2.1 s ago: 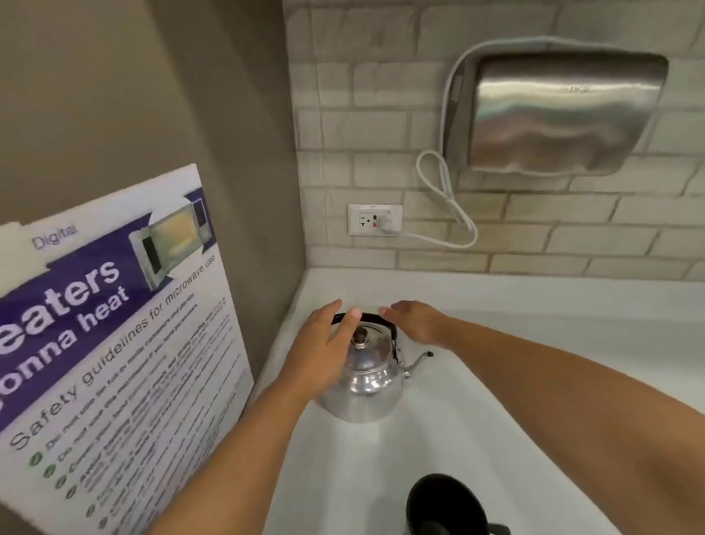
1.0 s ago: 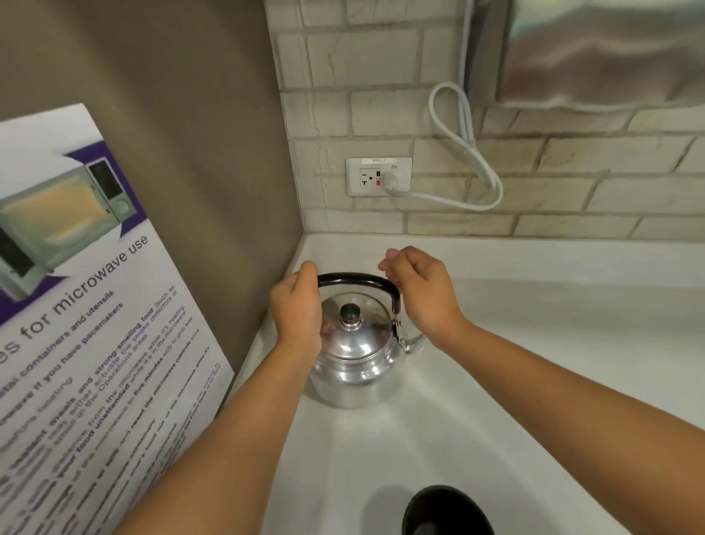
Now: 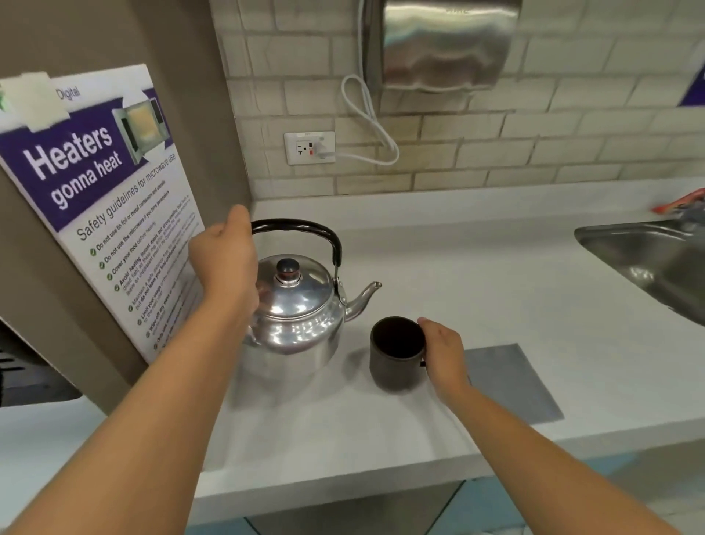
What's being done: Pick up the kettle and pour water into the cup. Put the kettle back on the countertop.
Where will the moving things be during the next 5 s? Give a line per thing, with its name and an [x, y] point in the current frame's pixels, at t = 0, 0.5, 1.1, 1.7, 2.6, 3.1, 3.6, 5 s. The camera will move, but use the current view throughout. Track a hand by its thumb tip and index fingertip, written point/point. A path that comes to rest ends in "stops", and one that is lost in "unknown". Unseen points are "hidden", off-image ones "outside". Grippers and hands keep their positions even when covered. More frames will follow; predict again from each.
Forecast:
silver kettle with black handle: [291, 314] [333, 328] [344, 323] [336, 302] [336, 285] [336, 291] [339, 318] [316, 262]
left hand: [242, 218]/[233, 246] [294, 226]/[291, 263] [335, 221]/[327, 255] [348, 200]/[338, 226] [367, 185]/[355, 209] [358, 190]/[346, 219] [318, 214]/[310, 247] [286, 215]/[278, 226]
right hand: [421, 320]/[432, 344] [442, 317]/[453, 338] [443, 314]/[455, 344] [443, 315]/[456, 344] [442, 315]/[457, 344] [441, 314]/[453, 344] [442, 314]/[446, 346] [329, 211]/[342, 231]

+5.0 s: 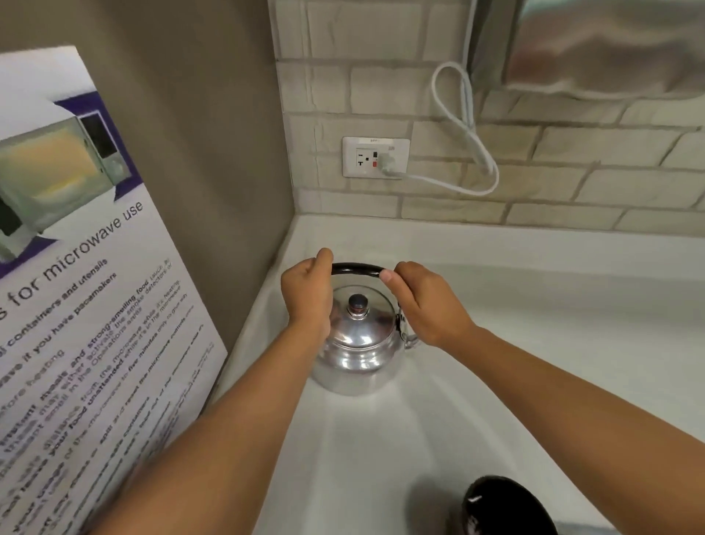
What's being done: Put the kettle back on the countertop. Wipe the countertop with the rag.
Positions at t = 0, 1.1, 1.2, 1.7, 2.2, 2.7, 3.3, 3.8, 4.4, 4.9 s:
gray folded rag: [575, 529] [575, 529] [575, 529] [575, 529] [588, 514] [496, 372] outside outside [356, 443] [326, 416]
left hand: [326, 260]/[312, 279] [349, 268]/[324, 297] [344, 262]/[321, 276] [398, 422]/[389, 420] [421, 509]/[397, 444] [425, 509]/[398, 440] [425, 513]/[396, 444] outside/[290, 501] [380, 496]/[351, 439] [359, 464]/[339, 414]
right hand: [386, 269]/[401, 296] [379, 270]/[388, 289] [387, 260]/[398, 278] [569, 410]/[573, 441] outside/[583, 481] [502, 390]/[496, 352] outside outside outside outside/[555, 518]

